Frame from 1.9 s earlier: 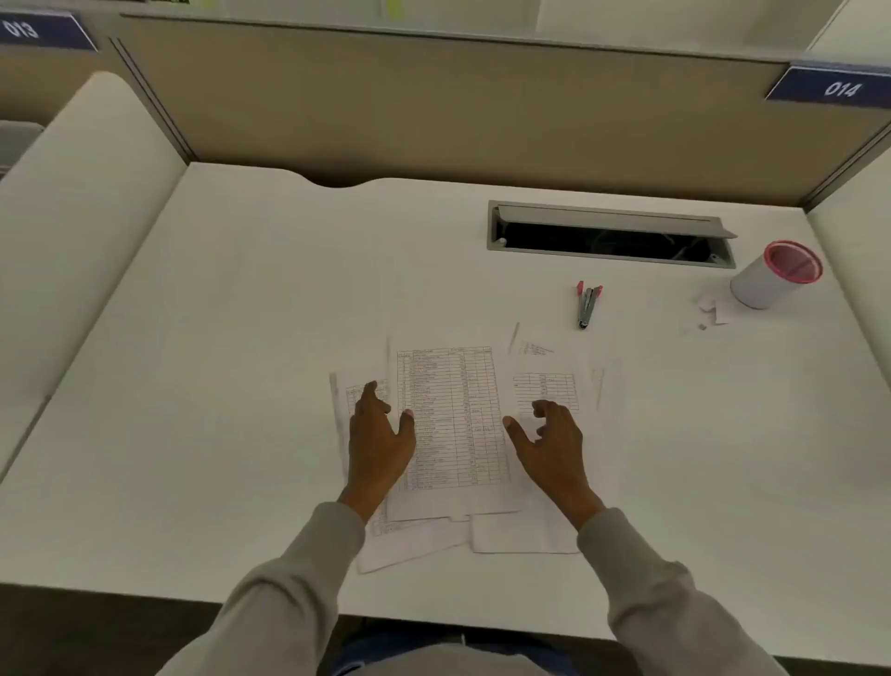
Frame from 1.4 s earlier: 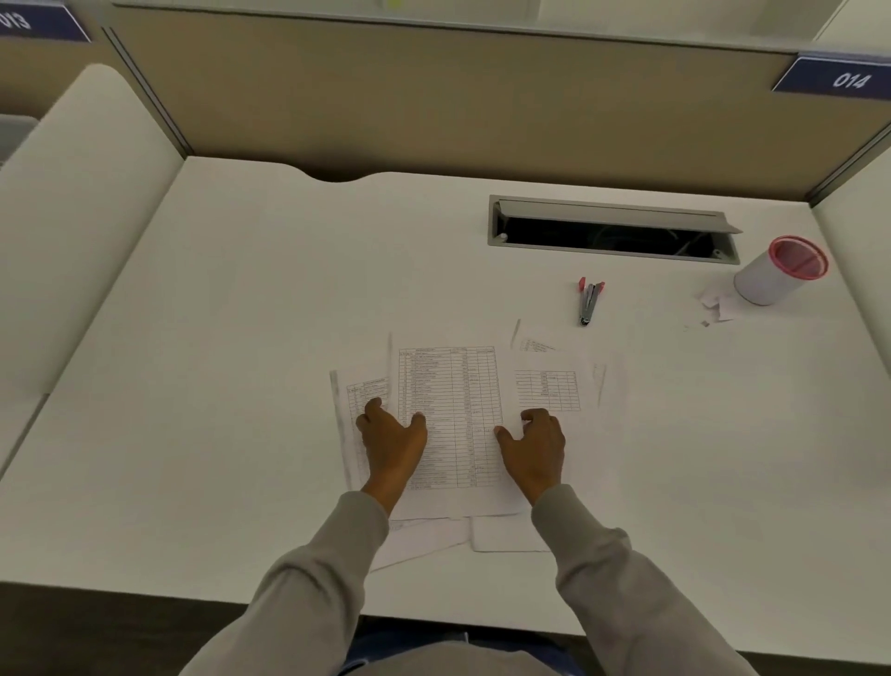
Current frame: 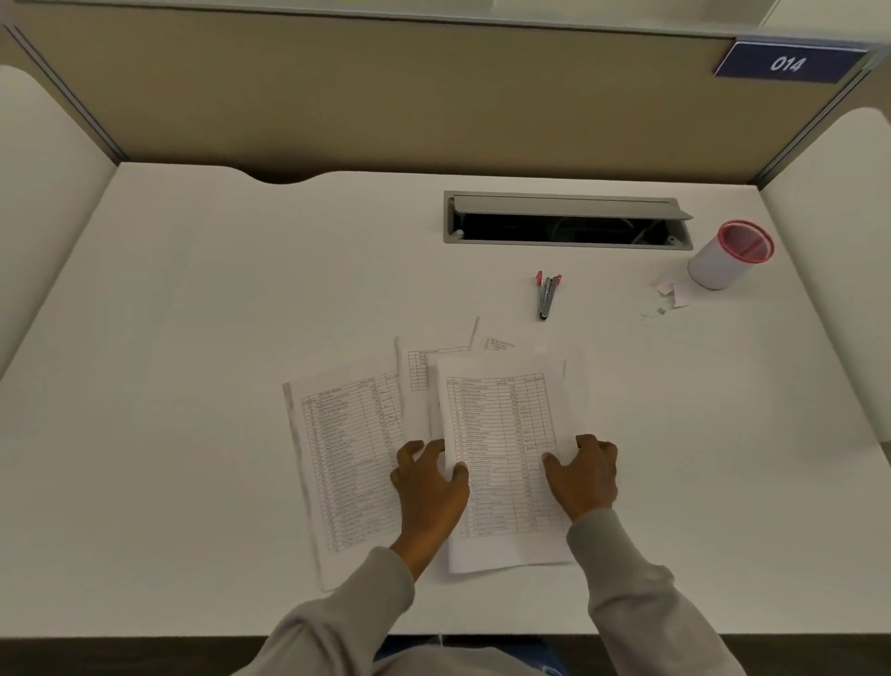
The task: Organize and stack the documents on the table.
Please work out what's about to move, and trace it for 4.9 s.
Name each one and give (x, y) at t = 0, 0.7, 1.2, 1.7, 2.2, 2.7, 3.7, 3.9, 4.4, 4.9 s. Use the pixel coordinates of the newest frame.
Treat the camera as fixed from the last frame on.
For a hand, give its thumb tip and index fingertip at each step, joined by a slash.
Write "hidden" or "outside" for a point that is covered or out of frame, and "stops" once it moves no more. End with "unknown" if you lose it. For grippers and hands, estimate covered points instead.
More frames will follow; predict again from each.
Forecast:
stack of printed documents: (507, 457) (519, 454) (533, 428) (559, 425) (642, 385) (598, 456) (558, 444) (563, 426) (464, 421) (460, 453)
printed paper sheet: hidden hidden hidden (481, 365) (481, 365) (508, 409) (485, 400) (464, 407) hidden hidden
left hand: (463, 461)/(446, 439) (471, 442)/(472, 437) (460, 403)/(467, 402) (491, 411)/(484, 402) (502, 415)/(451, 394) (500, 422)/(461, 404) (498, 403)/(478, 418) (482, 404)/(474, 382) (429, 408)/(443, 400) (432, 434)/(416, 412)
right hand: (544, 455)/(574, 442) (558, 438)/(567, 432) (583, 434)/(589, 421) (588, 429)/(603, 415) (690, 402)/(698, 373) (650, 454)/(644, 430) (615, 448)/(621, 428) (620, 440)/(618, 424) (527, 421)/(517, 415) (514, 437)/(517, 436)

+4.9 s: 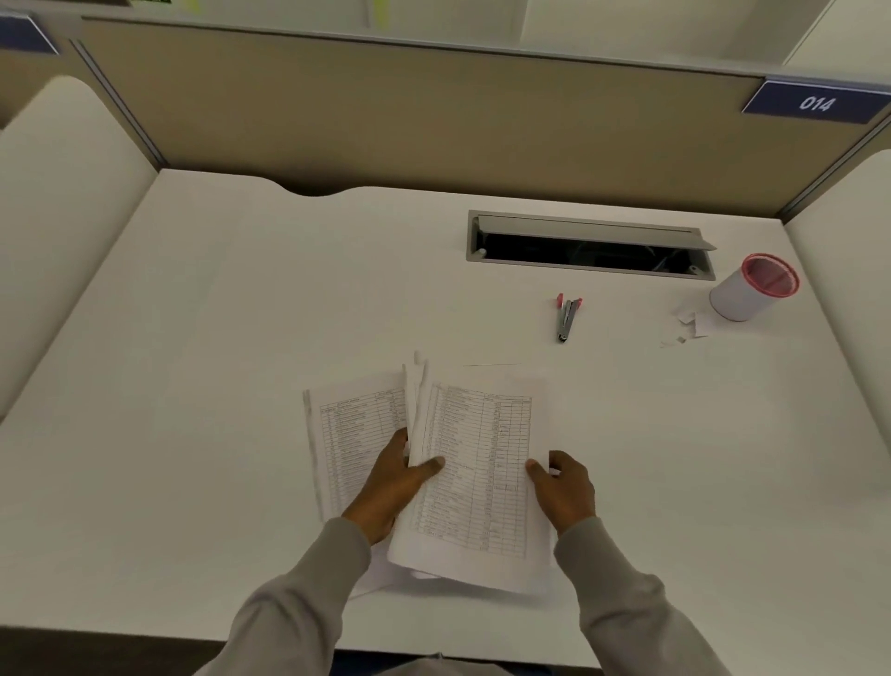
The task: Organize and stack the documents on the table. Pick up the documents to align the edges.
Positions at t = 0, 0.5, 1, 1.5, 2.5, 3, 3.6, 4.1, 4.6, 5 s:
stack of printed documents: (476, 471) (498, 463) (563, 429) (545, 423) (444, 463) (460, 432) (467, 479) (467, 483) (466, 448) (459, 347)
paper sheet with short table: (453, 392) (453, 392) (453, 392) (437, 402) hidden hidden hidden hidden hidden hidden
paper sheet with long table: (351, 446) (351, 446) (351, 446) (351, 446) (341, 500) (363, 441) hidden hidden hidden hidden
left hand: (449, 451)/(433, 427) (448, 428)/(447, 420) (439, 438)/(413, 428) (458, 417)/(437, 395) (352, 425)/(364, 428) (375, 465)/(336, 454) (399, 471)/(377, 459) (419, 451)/(394, 446) (424, 450)/(424, 416) (405, 359)/(400, 337)
right hand: (530, 459)/(533, 457) (542, 462)/(544, 440) (616, 452)/(609, 426) (611, 447)/(599, 429) (484, 451)/(493, 418) (512, 428)/(505, 393) (511, 474)/(519, 472) (509, 487)/(536, 480) (516, 459)/(520, 435) (521, 384)/(522, 362)

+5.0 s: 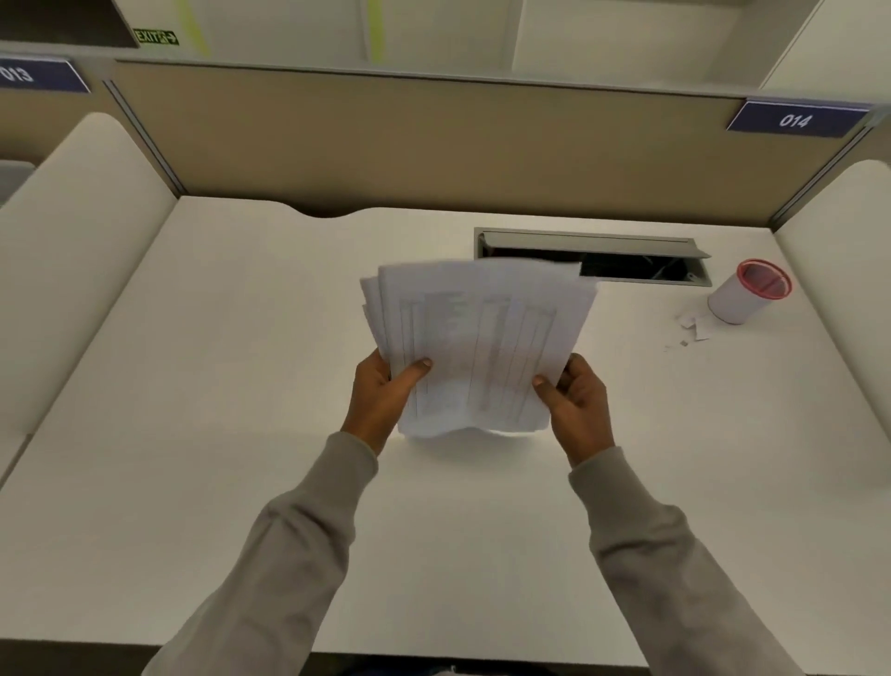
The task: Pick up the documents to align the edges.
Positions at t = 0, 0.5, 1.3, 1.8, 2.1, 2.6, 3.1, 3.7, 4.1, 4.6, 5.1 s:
stack of printed documents: (477, 348) (477, 367) (473, 333) (479, 339) (471, 342) (483, 336) (486, 331) (476, 290) (464, 307) (484, 325) (483, 300)
left hand: (427, 361)/(422, 341) (431, 366)/(434, 347) (405, 328)/(384, 302) (410, 323)/(417, 310) (397, 330)/(390, 321) (417, 345)/(410, 329) (416, 355)/(412, 348) (391, 282)/(369, 255) (387, 248)/(373, 223) (418, 253)/(417, 230) (427, 233)/(427, 229)
right hand: (537, 382)/(538, 361) (522, 384)/(521, 353) (546, 347)/(540, 332) (557, 318)/(559, 311) (554, 348)/(563, 318) (543, 355)/(552, 341) (541, 358)/(547, 351) (526, 362)/(530, 344) (500, 392)/(503, 379) (526, 292)/(546, 258) (525, 305)/(530, 282)

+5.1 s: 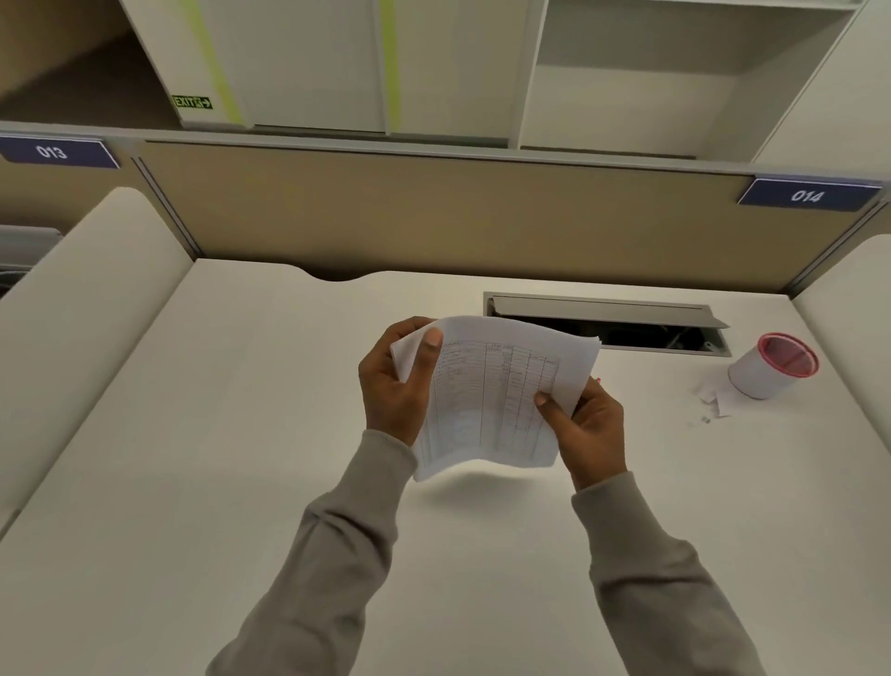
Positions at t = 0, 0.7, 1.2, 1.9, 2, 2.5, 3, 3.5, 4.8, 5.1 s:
stack of printed documents: (493, 394) (493, 395) (499, 380) (500, 407) (499, 402) (487, 394) (501, 401) (496, 416) (497, 396) (505, 362)
left hand: (434, 331)/(434, 324) (446, 336)/(441, 366) (452, 328)/(446, 302) (445, 355)/(445, 336) (443, 356)/(442, 331) (433, 363)/(428, 342) (455, 384)/(462, 372) (428, 408)/(424, 403) (424, 430)/(421, 416) (404, 375)/(379, 345)
right hand: (537, 396)/(542, 372) (527, 406)/(537, 383) (536, 397)/(547, 371) (533, 411)/(543, 384) (533, 408)/(543, 381) (540, 400)/(543, 378) (552, 391)/(547, 381) (559, 436)/(568, 417) (558, 426)/(564, 414) (566, 423)/(572, 402)

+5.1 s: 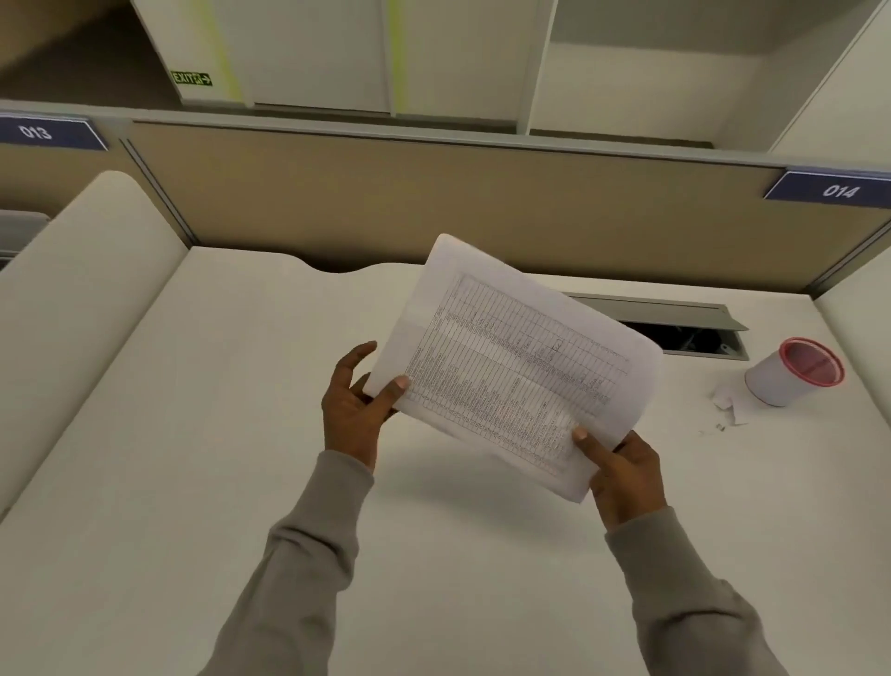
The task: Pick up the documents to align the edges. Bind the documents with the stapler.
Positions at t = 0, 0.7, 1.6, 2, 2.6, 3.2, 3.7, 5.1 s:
stack of printed documents: (512, 369) (493, 397) (497, 401) (509, 399) (463, 379) (461, 409) (458, 425) (409, 486)
pink and silver stapler: (600, 397) (600, 397) (600, 397) (600, 397) (600, 397) (605, 378) (610, 359) (561, 411)
left hand: (404, 381)/(378, 348) (407, 325)/(410, 304) (400, 297)/(442, 292) (451, 309)/(449, 294) (426, 324)/(436, 316) (431, 340)/(445, 333) (442, 340)/(456, 335) (487, 396)/(497, 409)
right hand: (576, 435)/(583, 412) (521, 492)/(532, 485) (561, 374)/(558, 353) (571, 376)/(572, 357) (587, 382)/(621, 392) (598, 386)/(608, 398) (618, 333)/(600, 331) (508, 424)/(511, 381)

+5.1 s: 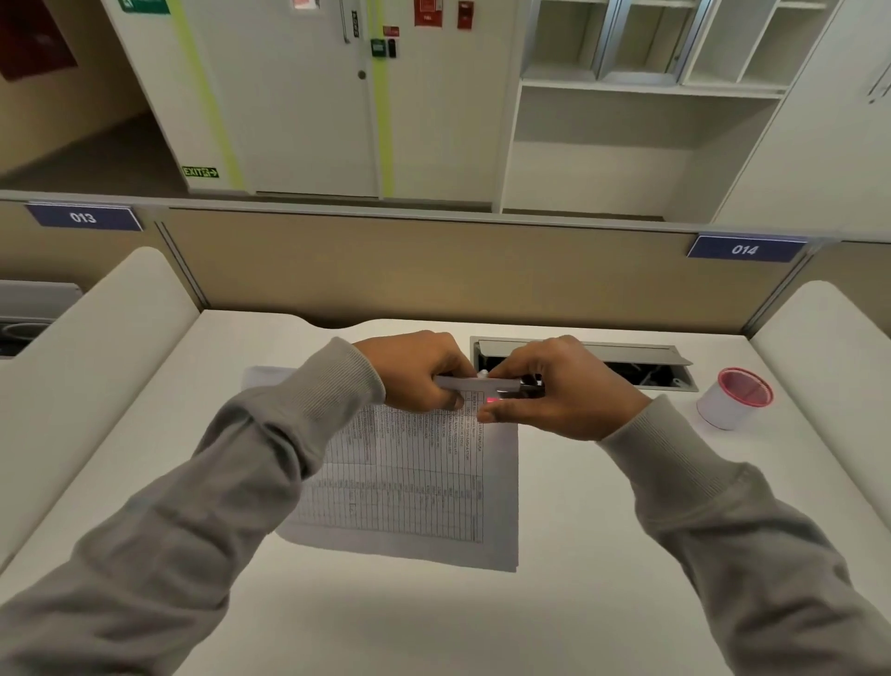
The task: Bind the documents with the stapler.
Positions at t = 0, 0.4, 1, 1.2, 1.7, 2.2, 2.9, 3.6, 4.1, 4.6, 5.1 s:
stack of printed documents: (404, 471) (412, 475) (452, 465) (462, 467) (451, 388) (465, 402) (462, 393) (477, 394) (483, 418) (449, 384) (491, 364)
pink and silver stapler: (512, 392) (512, 394) (572, 394) (562, 404) (551, 411) hidden hidden hidden hidden (545, 397) (545, 397)
left hand: (463, 398)/(471, 405) (469, 405)/(480, 411) (464, 367)/(479, 360) (450, 359)/(461, 343) (410, 341)/(424, 336) (413, 347)/(425, 346) (421, 332)/(426, 339) (414, 345)/(409, 331) (403, 353)/(398, 348) (426, 367)/(417, 363) (482, 402)/(485, 376)
right hand: (478, 411)/(480, 383) (479, 407)/(485, 394) (561, 356)/(544, 371) (550, 393)/(540, 399) (538, 403)/(542, 405) (552, 403)/(547, 410) (522, 355)/(520, 368) (535, 369)/(533, 351) (544, 388)/(543, 367) (469, 413)/(488, 378) (498, 402)/(504, 369)

